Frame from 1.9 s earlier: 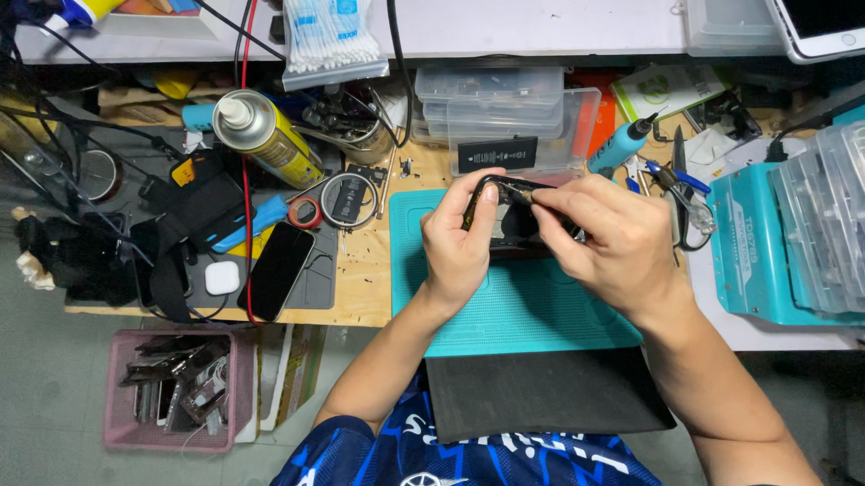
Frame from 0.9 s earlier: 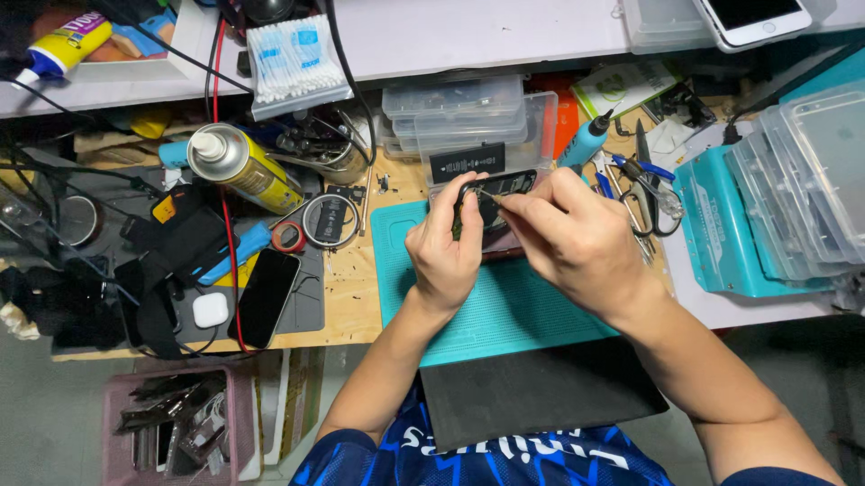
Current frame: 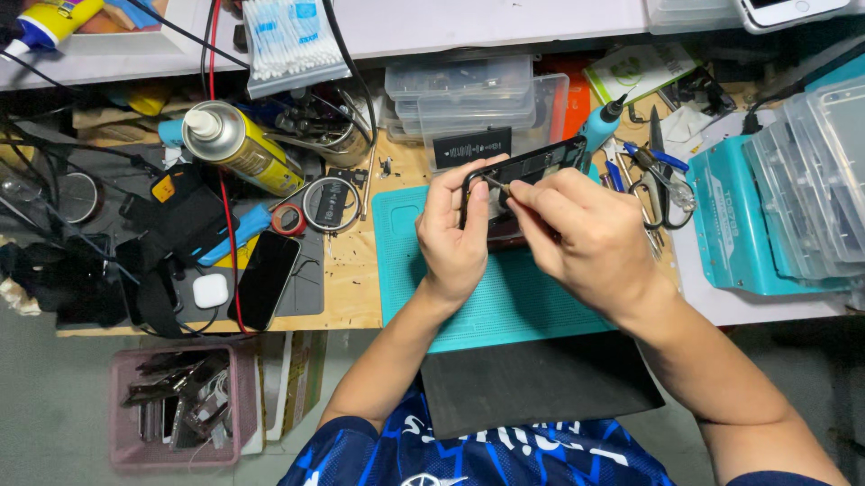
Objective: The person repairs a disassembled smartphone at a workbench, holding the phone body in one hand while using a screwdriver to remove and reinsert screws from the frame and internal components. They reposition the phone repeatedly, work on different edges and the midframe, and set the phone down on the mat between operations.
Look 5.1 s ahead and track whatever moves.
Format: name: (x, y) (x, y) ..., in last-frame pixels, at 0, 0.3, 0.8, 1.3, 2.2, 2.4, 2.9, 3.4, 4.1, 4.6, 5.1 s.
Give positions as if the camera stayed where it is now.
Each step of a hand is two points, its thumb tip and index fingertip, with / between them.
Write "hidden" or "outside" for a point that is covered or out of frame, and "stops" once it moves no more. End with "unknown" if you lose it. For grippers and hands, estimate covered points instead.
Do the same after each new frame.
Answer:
opened black smartphone body: (524, 178) (529, 163) (538, 166) (535, 166) (498, 148) (497, 158) (501, 171) stops
precision screwdriver with gold cap: (511, 190) (498, 188) (495, 190) (490, 193) (485, 183) (493, 180) (503, 183) (503, 182) (507, 181) (527, 194) (526, 193)
left hand: (482, 186)/(481, 163) (479, 184)/(476, 165) (479, 184)/(471, 168) (473, 185)/(467, 171) (469, 178)/(459, 167) (472, 175)/(461, 167) (482, 176)/(477, 160) (481, 175)/(477, 158) (483, 175)/(477, 160) (485, 178)/(479, 164) (484, 178)/(476, 168)
right hand: (517, 204)/(516, 187) (510, 206)/(506, 186) (505, 208)/(501, 186) (503, 211)/(498, 188) (504, 207)/(492, 185) (508, 198)/(500, 176) (507, 196)/(511, 181) (508, 201)/(512, 181) (515, 196)/(517, 179) stops

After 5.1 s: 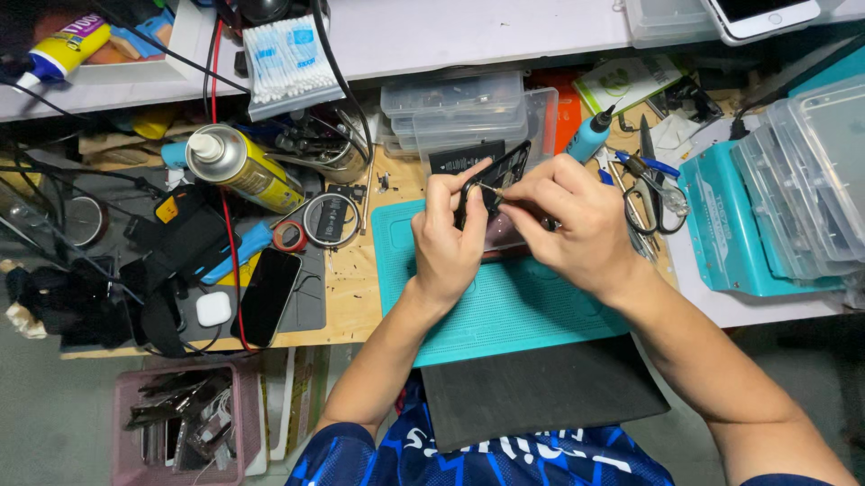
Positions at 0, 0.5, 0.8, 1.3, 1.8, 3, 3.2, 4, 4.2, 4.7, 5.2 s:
opened black smartphone body: (496, 180) (496, 180) (497, 187) (511, 216) (507, 216) (506, 218) (503, 218) (503, 220) (497, 221) stops
precision screwdriver with gold cap: (519, 203) (520, 203) (547, 174) (572, 195) (556, 194) (555, 193) (554, 193) (563, 185) (559, 182) (557, 185) (551, 192)
left hand: (478, 189)/(470, 180) (476, 185)/(472, 169) (457, 172)/(461, 156) (470, 176)/(481, 167) (460, 170)/(470, 165) (457, 170)/(469, 164) (454, 169)/(466, 165) (454, 181)/(465, 163) (454, 189)/(459, 166) (461, 189)/(459, 170) (457, 187)/(457, 175)
right hand: (510, 204)/(514, 193) (507, 199)/(510, 185) (536, 178)/(545, 163) (528, 207)/(531, 195) (518, 202)/(521, 198) (515, 199)/(519, 201) (513, 199)/(517, 201) (520, 195)/(518, 196) (517, 199)/(516, 198) (513, 201)/(514, 199) (507, 202)/(509, 201)

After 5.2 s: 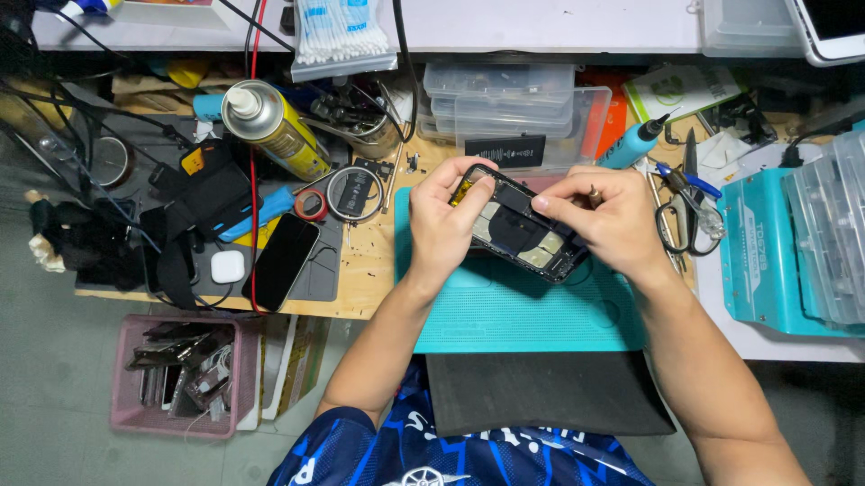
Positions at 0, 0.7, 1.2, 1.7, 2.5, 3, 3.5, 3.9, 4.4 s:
opened black smartphone body: (520, 223) (452, 162) (481, 163) (569, 170) (445, 136) (409, 139) (399, 154) (443, 165) (520, 183)
precision screwdriver with gold cap: (589, 200) (622, 183) hidden hidden hidden hidden hidden hidden hidden
brass precision screwdriver with blue and silver cap: hidden hidden hidden hidden (572, 192) (508, 179) (510, 178) (562, 187) (566, 202)
left hand: (491, 181)/(493, 167) (406, 152)/(410, 136) (432, 158)/(443, 142) (522, 161)/(537, 141) (386, 152)/(404, 130) (356, 158)/(374, 138) (354, 162)/(348, 133) (432, 181)/(433, 162) (509, 211)/(507, 193)
right hand: (540, 204)/(543, 203) (610, 186)/(601, 170) (622, 203)/(634, 201) (606, 232)/(616, 229) (577, 197)/(570, 182) (496, 184)/(499, 173) (497, 184)/(498, 172) (543, 189)/(539, 177) (553, 207)/(548, 192)

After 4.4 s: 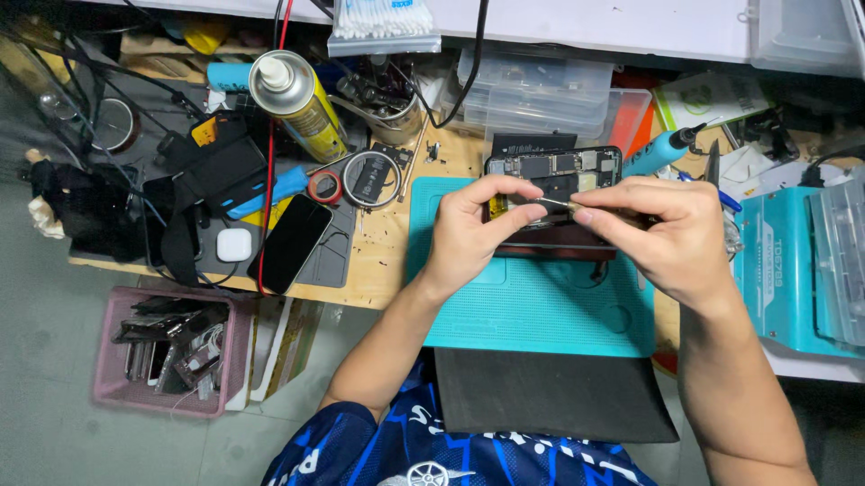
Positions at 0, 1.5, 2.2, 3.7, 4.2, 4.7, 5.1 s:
opened black smartphone body: (551, 186) (471, 166) (492, 162) (560, 190) (563, 193) (563, 200) (553, 199)
brass precision screwdriver with blue and silver cap: (601, 209) (579, 198) (598, 181) (613, 227) (615, 229) (617, 233) (624, 222)
left hand: (537, 215)/(537, 196) (448, 181)/(443, 171) (471, 175)/(468, 165) (535, 216)/(538, 204) (536, 218)/(538, 208) (539, 226)/(542, 199) (513, 192)/(505, 145)
right hand: (587, 214)/(583, 198) (560, 206)/(553, 191) (589, 182)/(589, 182) (594, 230)/(597, 214) (596, 234)/(596, 218) (600, 236)/(598, 220) (611, 220)/(614, 203)

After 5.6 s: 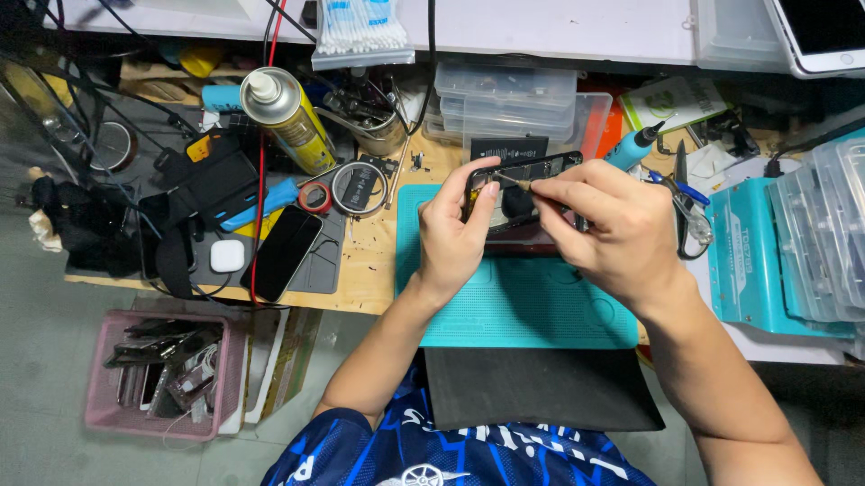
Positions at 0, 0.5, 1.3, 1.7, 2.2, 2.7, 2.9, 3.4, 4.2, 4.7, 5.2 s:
opened black smartphone body: (520, 190) (521, 187) (517, 182) (514, 185) (517, 186) (531, 186) (546, 184) (575, 191) (573, 183) (566, 187) (565, 195)
brass precision screwdriver with blue and silver cap: (551, 197) (552, 199) (536, 197) (532, 196) (533, 197) (551, 199) (574, 200) (609, 213) (604, 209) (597, 203) (597, 201)
left hand: (493, 185)/(495, 160) (496, 187)/(496, 161) (498, 184)/(495, 162) (491, 186)/(490, 165) (493, 186)/(493, 165) (504, 184)/(504, 162) (524, 178)/(524, 159) (557, 186)/(559, 166) (554, 182)/(556, 162) (551, 185)/(552, 163) (549, 188)/(550, 165)
right hand: (543, 203)/(540, 186) (542, 204)/(538, 188) (534, 208)/(531, 191) (531, 209)/(527, 190) (531, 208)/(530, 192) (544, 205)/(543, 185) (561, 197)/(565, 181) (594, 206)/(604, 193) (588, 204)/(599, 188) (583, 198)/(592, 188) (582, 196)/(595, 182)

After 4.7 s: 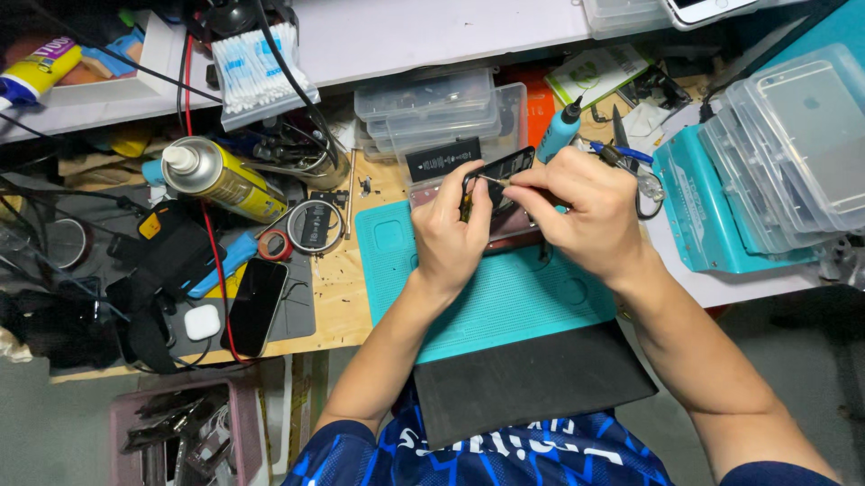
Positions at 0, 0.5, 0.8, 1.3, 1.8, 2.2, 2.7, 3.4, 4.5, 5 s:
opened black smartphone body: (499, 181) (500, 189) (501, 190) (496, 197) (494, 203) (494, 203) (498, 203) (514, 223) (508, 208) (504, 206)
brass precision screwdriver with blue and silver cap: (527, 190) (525, 189) (525, 188) (521, 195) (522, 196) (515, 196) (522, 196) (483, 161) (503, 152) (528, 146)
left hand: (484, 182)/(479, 161) (483, 185)/(478, 163) (484, 186)/(479, 166) (475, 188)/(470, 167) (472, 187)/(468, 166) (471, 191)/(465, 168) (473, 201)/(470, 170) (476, 202)/(484, 171) (470, 196)/(481, 169) (466, 193)/(477, 166)
right hand: (514, 189)/(519, 177) (511, 187)/(517, 172) (510, 186)/(517, 174) (504, 195)/(509, 184) (510, 195)/(510, 186) (502, 199)/(500, 189) (501, 193)/(505, 178) (465, 167)/(470, 120) (482, 175)/(510, 100) (507, 172)/(558, 94)

